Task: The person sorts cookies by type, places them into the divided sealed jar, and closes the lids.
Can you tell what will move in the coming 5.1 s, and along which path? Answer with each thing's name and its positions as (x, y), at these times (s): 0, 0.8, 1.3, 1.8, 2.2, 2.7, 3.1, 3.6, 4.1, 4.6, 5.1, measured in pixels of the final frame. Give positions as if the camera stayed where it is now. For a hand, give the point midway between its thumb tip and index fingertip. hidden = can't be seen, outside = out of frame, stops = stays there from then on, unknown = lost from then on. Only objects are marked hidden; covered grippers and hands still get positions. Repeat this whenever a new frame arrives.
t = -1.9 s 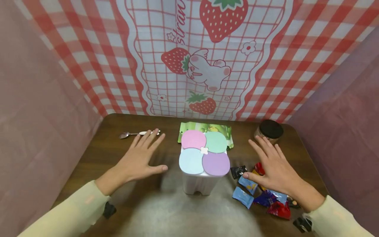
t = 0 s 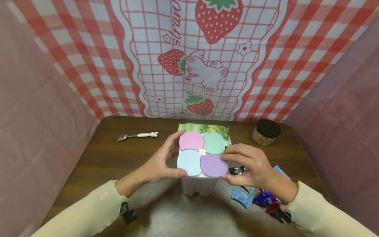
red wrapped cookie: (262, 171) (262, 171) (262, 171) (262, 171) (262, 171) (263, 168) (261, 153) (248, 167) (231, 177) (230, 179) (225, 172)
left hand: (186, 150) (198, 151) (209, 158) (208, 158) (208, 158) (207, 158) (207, 157) stops
right hand: (222, 166) (220, 146) (224, 143) (258, 153) (261, 165) (260, 165) (255, 150) (236, 153) (220, 168) (216, 171) (217, 173)

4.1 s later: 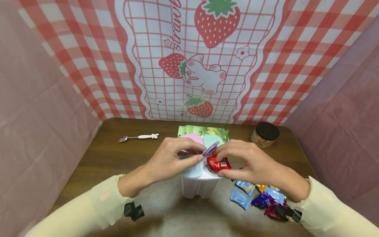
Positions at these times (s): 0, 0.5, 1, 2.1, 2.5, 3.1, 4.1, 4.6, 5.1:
dark blue wrapped cookie: (262, 200) (262, 200) (262, 200) (262, 200) (262, 200) (262, 200) (265, 183) (251, 161) (231, 160)
right hand: (217, 167) (214, 170) (214, 172) (264, 184) (264, 198) (261, 199) (264, 183) (251, 159) (227, 159)

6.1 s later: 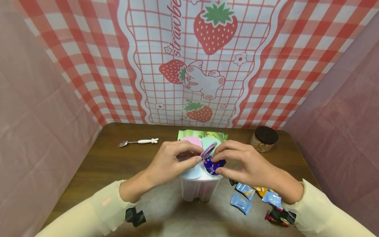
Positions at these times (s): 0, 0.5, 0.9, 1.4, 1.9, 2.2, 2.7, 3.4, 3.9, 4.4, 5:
red wrapped cookie: (274, 217) (274, 217) (274, 217) (274, 217) (274, 217) (274, 217) (277, 214) (276, 214) (276, 214) (275, 198) (254, 165)
right hand: (215, 166) (217, 170) (216, 172) (219, 172) (262, 177) (275, 195) (275, 212) (273, 212) (276, 215) (272, 198) (251, 167)

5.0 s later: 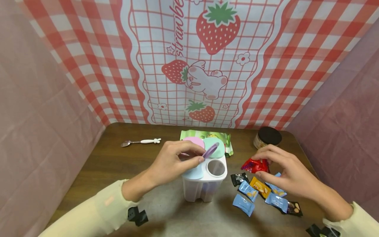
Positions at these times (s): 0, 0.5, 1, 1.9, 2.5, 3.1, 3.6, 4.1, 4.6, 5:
red wrapped cookie: (256, 166) (231, 157) (222, 164) (214, 167) hidden hidden hidden hidden hidden hidden
left hand: (204, 157) (203, 156) (203, 156) (205, 156) (205, 157) (204, 157) (196, 152) (187, 149) (187, 152) (188, 153)
right hand: (253, 168) (232, 160) (218, 166) (216, 170) (223, 162) (215, 145) (223, 157) (226, 171) (223, 160) (220, 154)

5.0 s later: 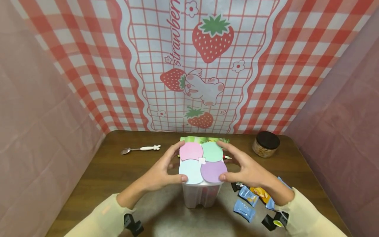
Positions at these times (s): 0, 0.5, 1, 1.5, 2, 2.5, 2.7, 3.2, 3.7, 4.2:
left hand: (186, 158) (187, 158) (178, 150) (179, 152) (175, 157) (174, 173) (175, 179) (176, 167) (185, 155) (186, 156)
right hand: (217, 158) (217, 158) (230, 162) (227, 189) (227, 178) (227, 157) (226, 154) (226, 154) (222, 172) (219, 173)

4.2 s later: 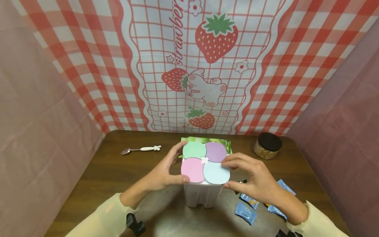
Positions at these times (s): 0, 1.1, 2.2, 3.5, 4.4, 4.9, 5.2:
left hand: (188, 158) (189, 158) (203, 152) (210, 161) stops
right hand: (222, 176) (223, 176) (220, 151) (244, 165) (240, 181) stops

